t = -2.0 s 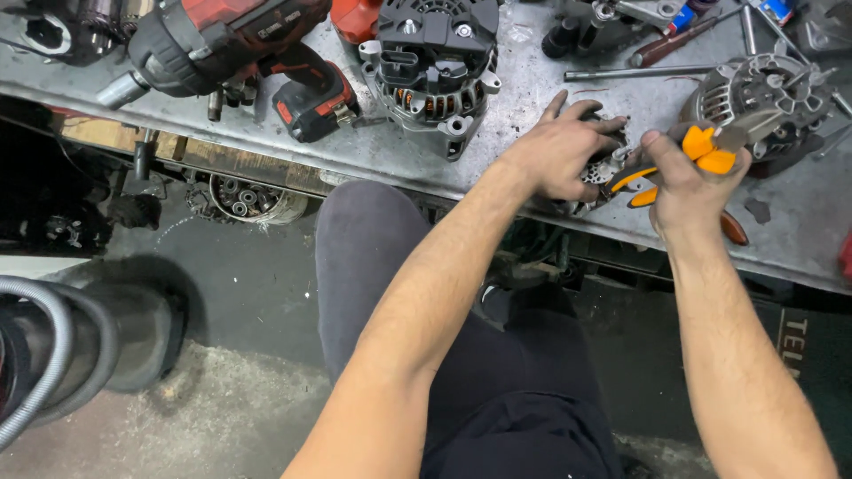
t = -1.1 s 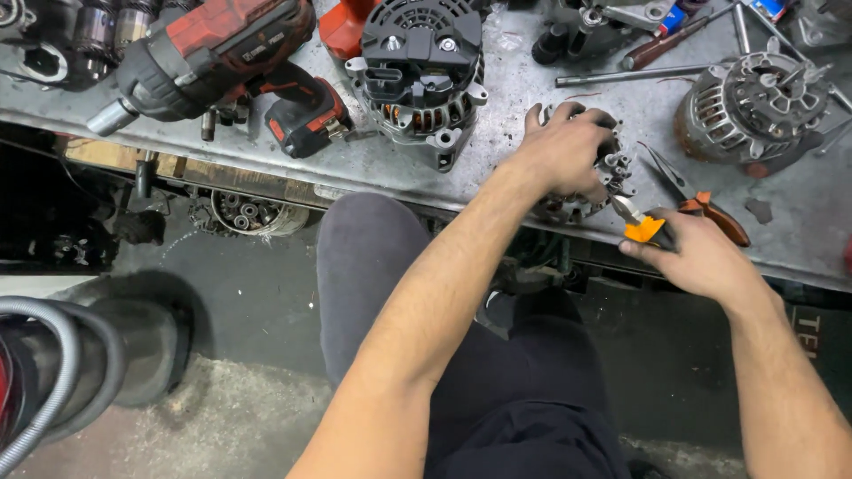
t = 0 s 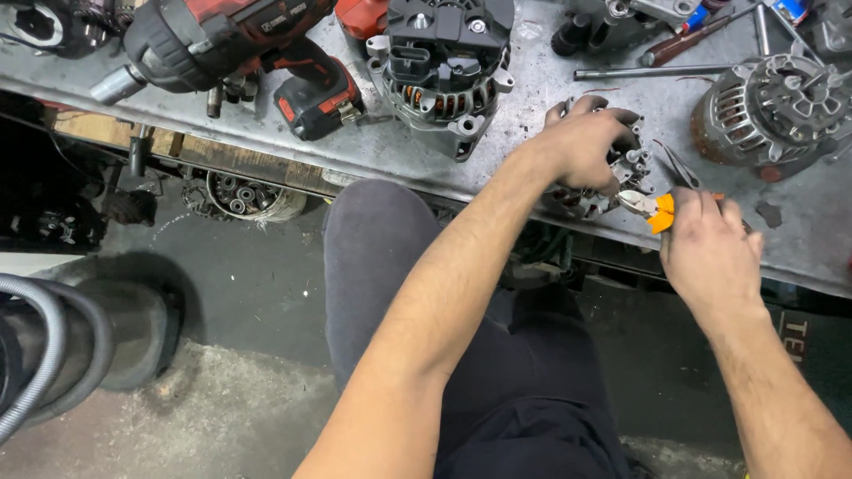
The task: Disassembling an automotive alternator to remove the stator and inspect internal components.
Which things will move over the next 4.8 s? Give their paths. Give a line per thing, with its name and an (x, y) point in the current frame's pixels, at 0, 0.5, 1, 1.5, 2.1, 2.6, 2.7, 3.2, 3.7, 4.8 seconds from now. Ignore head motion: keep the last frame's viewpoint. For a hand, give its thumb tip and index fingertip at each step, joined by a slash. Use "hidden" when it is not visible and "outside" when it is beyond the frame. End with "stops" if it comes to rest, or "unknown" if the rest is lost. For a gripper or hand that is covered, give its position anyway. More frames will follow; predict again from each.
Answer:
yellow-handled side cutters: (671, 216) (671, 215) (687, 230) (691, 208) (682, 208) (672, 216) (680, 212) (686, 224) (650, 226) (665, 232)
left hand: (606, 197)/(633, 149) (603, 199)/(629, 149) (608, 198)/(623, 148) (590, 201)/(624, 155) (590, 201)/(622, 154) (593, 199)/(626, 151) (596, 202)/(629, 151) (573, 219)/(632, 160) (556, 218)/(630, 169) (557, 212)/(625, 165)
right hand: (672, 234)/(681, 197) (652, 233)/(684, 205) (651, 227)/(689, 218) (689, 229)/(701, 195) (675, 230)/(698, 205) (670, 229)/(689, 216) (669, 227)/(696, 211) (643, 224)/(667, 213) (611, 217)/(642, 209) (671, 242)/(684, 224)

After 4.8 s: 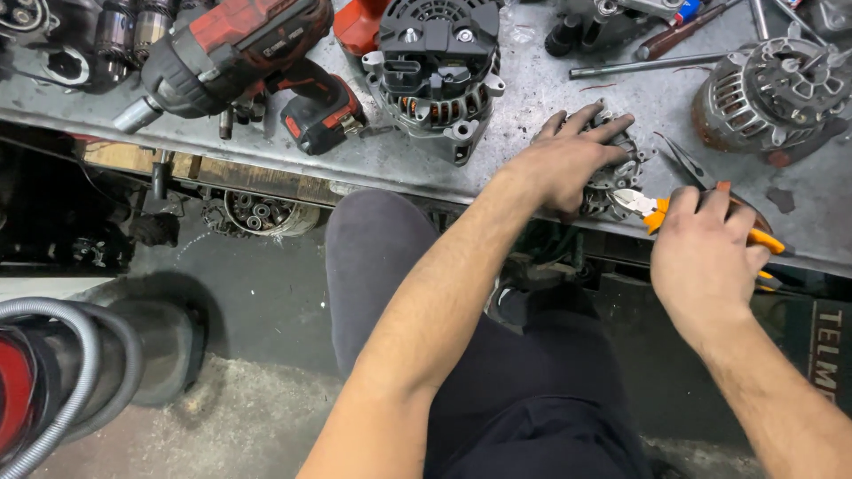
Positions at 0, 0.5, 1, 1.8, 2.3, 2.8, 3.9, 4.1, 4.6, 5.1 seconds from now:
yellow-handled side cutters: (672, 221) (670, 225) (658, 238) (676, 234) (693, 212) (671, 288) (625, 280) (626, 273) (661, 268) (668, 265)
silver alternator housing with stator: (595, 168) (592, 167) (597, 168) (598, 173) (591, 175) (613, 181) (625, 169) (627, 169) (629, 165) (622, 163)
left hand: (560, 207)/(627, 155) (563, 207)/(627, 156) (567, 206)/(634, 153) (572, 215)/(636, 158) (567, 220)/(628, 163) (564, 253)/(636, 156) (577, 221)/(609, 127) (591, 222)/(602, 134) (620, 210)/(636, 136) (624, 210)/(620, 155)
right hand: (679, 230)/(692, 211) (677, 240)/(695, 221) (663, 257)/(695, 235) (684, 247)/(703, 221) (716, 224)/(713, 197) (653, 287)/(638, 283) (616, 281)/(595, 273) (614, 270)/(593, 262) (640, 267)/(650, 251) (648, 268)/(669, 251)

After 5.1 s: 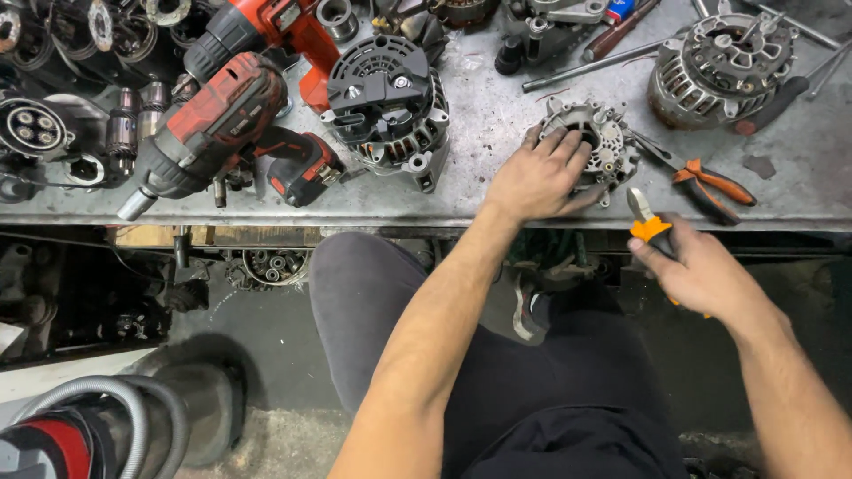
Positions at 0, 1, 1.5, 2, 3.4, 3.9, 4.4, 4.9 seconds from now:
yellow-handled side cutters: (656, 238) (663, 189) (654, 195) (659, 195) (631, 218) (650, 227) (623, 259) (657, 247)
silver alternator housing with stator: (586, 150) (584, 152) (580, 151) (581, 152) (581, 140) (605, 143) stops
left hand: (598, 193)/(582, 143) (592, 208)/(586, 141) (587, 210)/(582, 143) (588, 208)/(583, 142) (560, 190)/(562, 129) (580, 210)/(583, 153) (593, 182)/(582, 152) (603, 200)/(577, 150)
right hand: (634, 245)/(657, 223) (664, 211)/(689, 205) (650, 217)/(665, 197) (653, 214)/(654, 201) (617, 232)/(634, 219) (633, 240)/(651, 206) (609, 264)/(604, 263) (642, 251)/(635, 253)

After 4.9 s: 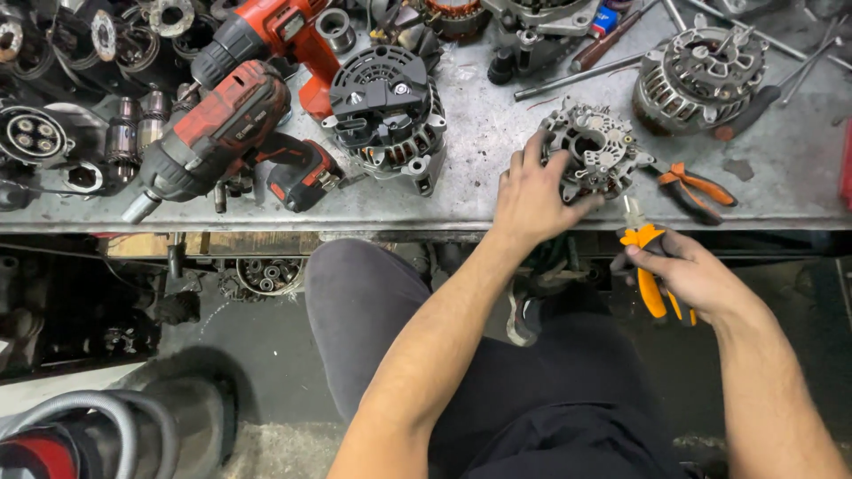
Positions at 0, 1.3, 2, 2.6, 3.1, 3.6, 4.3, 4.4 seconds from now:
yellow-handled side cutters: (646, 247) (636, 148) (628, 155) stops
orange and black needle-nose pliers: (672, 174) (672, 174) (682, 194) (763, 210) (667, 218) (661, 223) (657, 232) (656, 232)
silver alternator housing with stator: (590, 150) (572, 161) stops
left hand: (593, 203)/(566, 156) (528, 163)/(507, 177) (566, 219)/(519, 135) (566, 218)/(517, 134) (559, 221)/(522, 130) stops
right hand: (631, 252)/(625, 255) (633, 181)/(651, 144) (662, 171)/(692, 164) (766, 233)/(803, 222) (666, 239)/(672, 207) (649, 245)/(662, 235) (655, 240)/(645, 248) (651, 241)/(641, 247)

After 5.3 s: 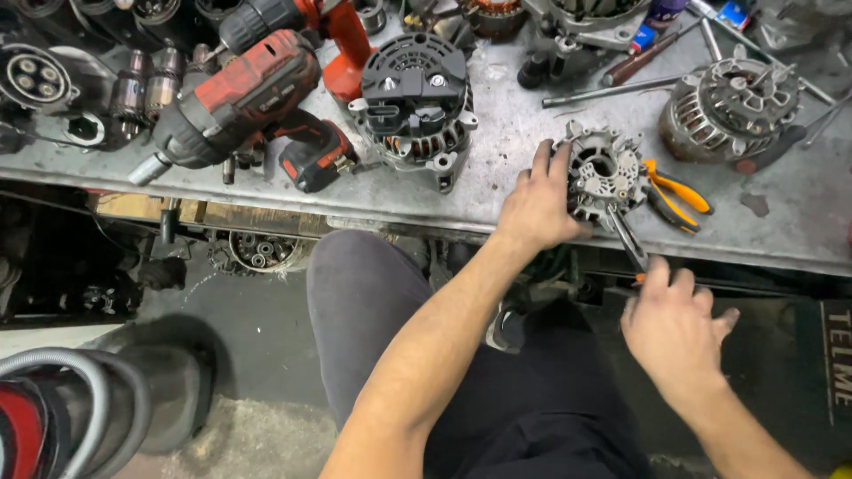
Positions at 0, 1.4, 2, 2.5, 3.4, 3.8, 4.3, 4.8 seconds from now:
orange and black needle-nose pliers: (646, 273) (648, 281) (673, 282) (680, 263) (640, 266) (650, 261) (731, 242) (727, 188)
silver alternator housing with stator: (600, 174) (601, 173) (604, 175) (606, 173) (607, 172) (610, 169) (604, 197) (601, 190)
left hand: (585, 238)/(563, 141) (586, 238)/(561, 140) (586, 241)/(562, 143) (590, 236)/(563, 139) (593, 229)/(567, 136) (591, 225)/(565, 130) (559, 244)/(587, 144) (574, 243)/(554, 141)
right hand: (633, 305)/(661, 270) (641, 312)/(667, 288) (661, 302)/(682, 266) (691, 283)/(704, 253) (631, 282)/(659, 261) (646, 280)/(666, 254) (734, 265)/(749, 241) (705, 207)/(737, 180)

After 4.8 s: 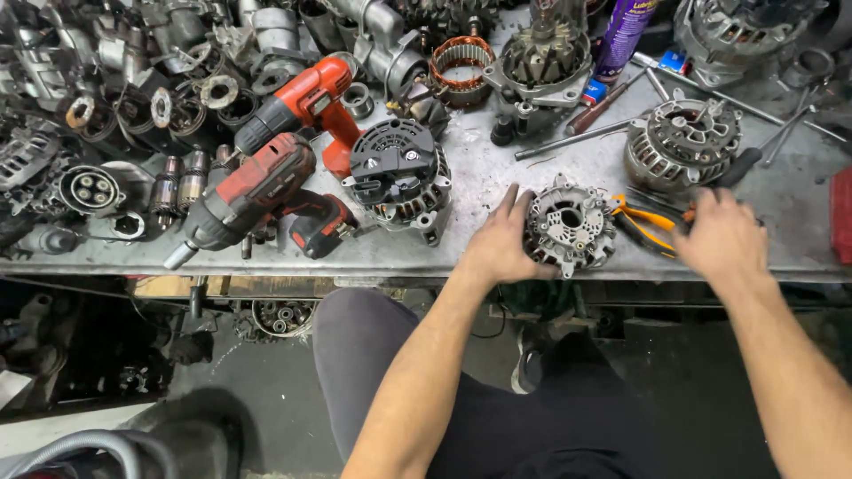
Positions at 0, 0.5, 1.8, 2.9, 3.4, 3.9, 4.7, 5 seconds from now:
yellow-handled side cutters: (631, 213) (631, 213) (622, 214) (636, 234) (629, 234) (647, 277) stops
silver alternator housing with stator: (570, 226) (573, 226) (569, 227) (568, 225) (562, 224) (567, 215) (587, 222) (587, 227)
left hand: (553, 276)/(523, 189) (564, 270)/(556, 209) (577, 283)/(535, 196) (568, 269)/(531, 191) (557, 221)/(486, 188) (510, 193)/(509, 192) (506, 223)/(539, 207) (502, 227)/(550, 222)
right hand: (677, 232)/(700, 204) (579, 272)/(598, 220) (625, 238)/(638, 200) (648, 245)/(662, 231) (635, 232)/(648, 218) (631, 248)/(619, 228) (653, 249)/(634, 214) (662, 252)/(624, 216)

